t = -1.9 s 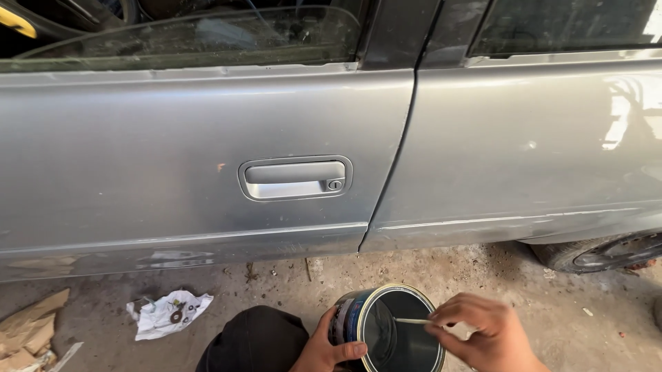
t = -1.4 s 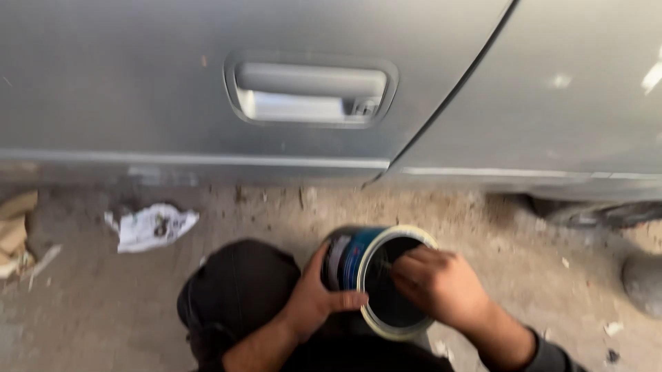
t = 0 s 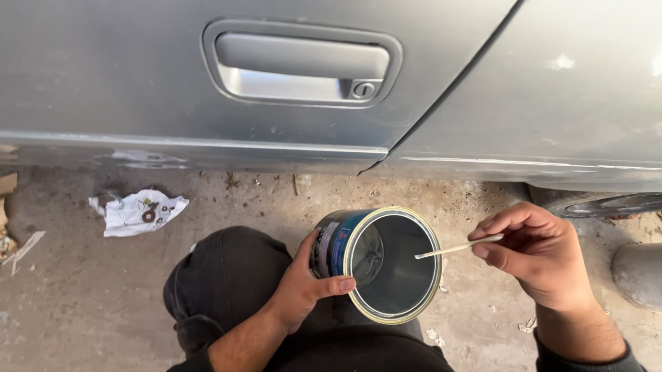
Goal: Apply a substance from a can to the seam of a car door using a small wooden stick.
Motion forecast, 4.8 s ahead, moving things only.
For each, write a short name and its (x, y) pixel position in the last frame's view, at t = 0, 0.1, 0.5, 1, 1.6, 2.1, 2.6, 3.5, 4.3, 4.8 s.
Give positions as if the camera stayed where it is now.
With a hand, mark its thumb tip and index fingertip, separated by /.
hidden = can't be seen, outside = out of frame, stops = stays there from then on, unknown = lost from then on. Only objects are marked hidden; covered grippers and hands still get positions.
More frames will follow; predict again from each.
open blue paint can: (382, 262) (383, 262) (383, 256) (384, 259) (379, 259) (380, 261) (370, 271) stops
small wooden stick: (459, 247) (467, 245) (432, 256) (454, 236) (435, 242) (457, 242) (636, 53) outside outside outside
left hand: (351, 282)/(327, 230) (349, 282)/(322, 234) (350, 277)/(320, 233) (350, 280)/(322, 234) (354, 282)/(317, 232) (354, 281)/(321, 232) (339, 285)/(312, 251) stops
right hand: (484, 251)/(491, 232) (491, 251)/(501, 229) (453, 261)/(457, 246) (478, 236)/(488, 203) (444, 250)/(453, 221) (479, 244)/(492, 199) (651, 80)/outside (625, 30)/outside (637, 23)/outside (639, 19)/outside

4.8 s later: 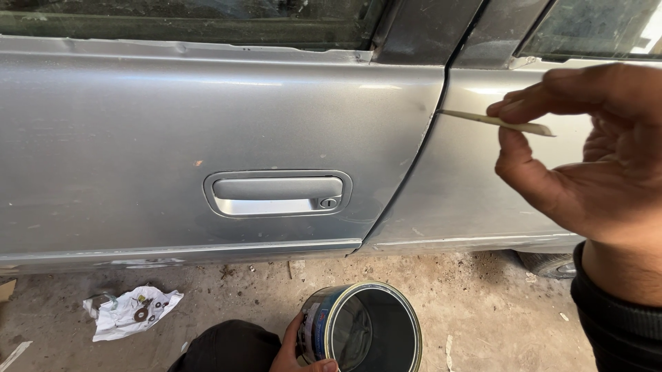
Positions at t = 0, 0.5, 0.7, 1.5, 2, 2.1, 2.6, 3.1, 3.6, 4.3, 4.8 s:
small wooden stick: (496, 121) (491, 122) (501, 120) (496, 119) (499, 120) (498, 121) (497, 130) (492, 131) (504, 131) (491, 132) (496, 135)
right hand: (509, 135)/(562, 77) (505, 135)/(558, 80) (512, 135)/(563, 79) (507, 134)/(569, 75) (510, 134)/(569, 80) (509, 132)/(570, 80) (507, 145)/(564, 88) (500, 147)/(564, 90) (508, 143)/(574, 89) (502, 147)/(565, 93) (505, 148)/(571, 92)

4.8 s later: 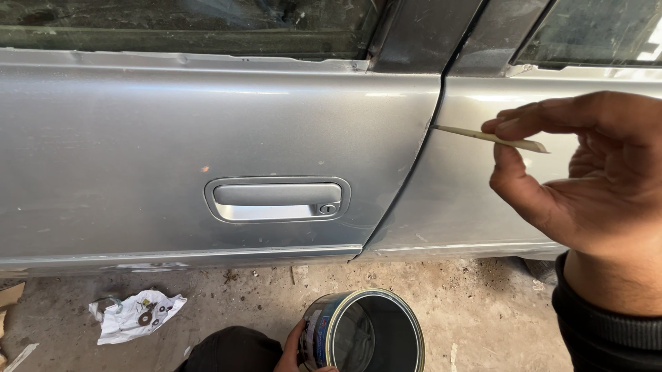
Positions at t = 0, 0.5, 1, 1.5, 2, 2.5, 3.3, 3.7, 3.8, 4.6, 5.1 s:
small wooden stick: (490, 137) (488, 138) (485, 141) (485, 140) (489, 141) (483, 146) (491, 141) (494, 142) (487, 143) (488, 143) (479, 156)
right hand: (501, 150)/(563, 94) (497, 149)/(562, 96) (496, 156)/(552, 105) (494, 151)/(556, 103) (501, 157)/(560, 110) (499, 160)/(560, 113) (504, 156)/(559, 117) (502, 155)/(559, 120) (500, 155)/(556, 120) (502, 153)/(562, 124) (494, 166)/(550, 138)

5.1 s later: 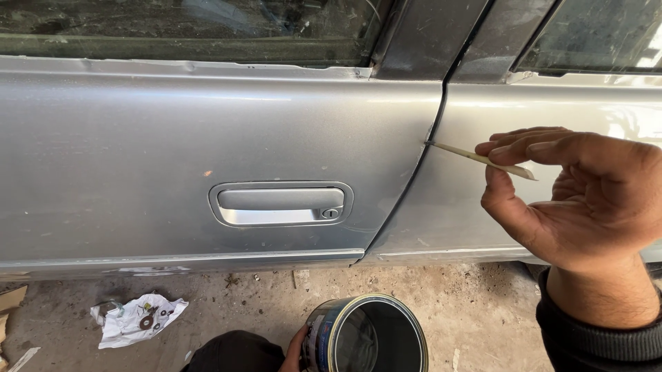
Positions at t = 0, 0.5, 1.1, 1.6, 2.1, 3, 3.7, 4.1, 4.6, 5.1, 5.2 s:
open blue paint can: (368, 339) (369, 340) (370, 339) (370, 338) (369, 338) (368, 325) (372, 325) (373, 326) (371, 330) stops
small wooden stick: (481, 159) (480, 160) (478, 163) (481, 166) (485, 165) hidden (396, 317) (430, 303) (446, 294) (517, 170) (521, 143)
left hand: (321, 361)/(305, 319) (321, 357)/(305, 321) (324, 361)/(305, 320) (323, 358)/(305, 320) (322, 356)/(305, 320) (344, 353)/(313, 294) (344, 355)/(311, 294) (344, 353)/(318, 295) (339, 352)/(318, 303) (335, 352)/(311, 312) (335, 353)/(311, 313)
right hand: (496, 169)/(551, 142) (493, 167)/(551, 142) (489, 172)/(541, 148) (491, 174)/(544, 151) (489, 171)/(545, 150) (383, 339)/(374, 332) (406, 324)/(403, 314) (453, 298)/(456, 278) (475, 286)/(479, 258) (549, 173)/(575, 131) (546, 152)/(582, 106)

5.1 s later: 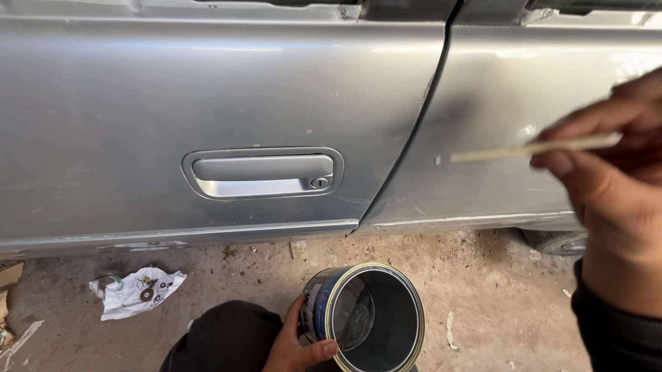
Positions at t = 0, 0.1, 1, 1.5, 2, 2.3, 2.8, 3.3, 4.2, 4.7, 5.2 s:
small wooden stick: (528, 150) (533, 119) (512, 110) (505, 115) (503, 121) (504, 121) (501, 123) (492, 123) (501, 126) (490, 133) (488, 140)
right hand: (563, 153)/(597, 105) (561, 129)/(607, 76) (529, 121)/(587, 62) (527, 131)/(582, 79) (523, 129)/(576, 88) (523, 129)/(573, 91) (522, 131)/(573, 92) (517, 137)/(570, 100) (521, 138)/(574, 108) (513, 143)/(566, 116) (508, 149)/(566, 124)

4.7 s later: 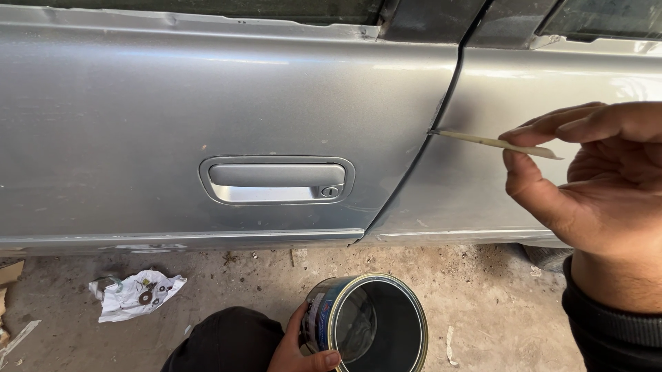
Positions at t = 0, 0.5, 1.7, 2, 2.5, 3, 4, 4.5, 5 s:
small wooden stick: (495, 143) (494, 148) (512, 125) (511, 125) (513, 121) (516, 122) (521, 119) (524, 120) (529, 118)
right hand: (518, 152)/(569, 128) (512, 158)/(569, 136) (534, 138)/(591, 111) (533, 137)/(590, 112) (538, 137)/(597, 113) (537, 137)/(598, 112) (541, 133)/(601, 106) (543, 133)/(606, 109) (547, 136)/(609, 117)

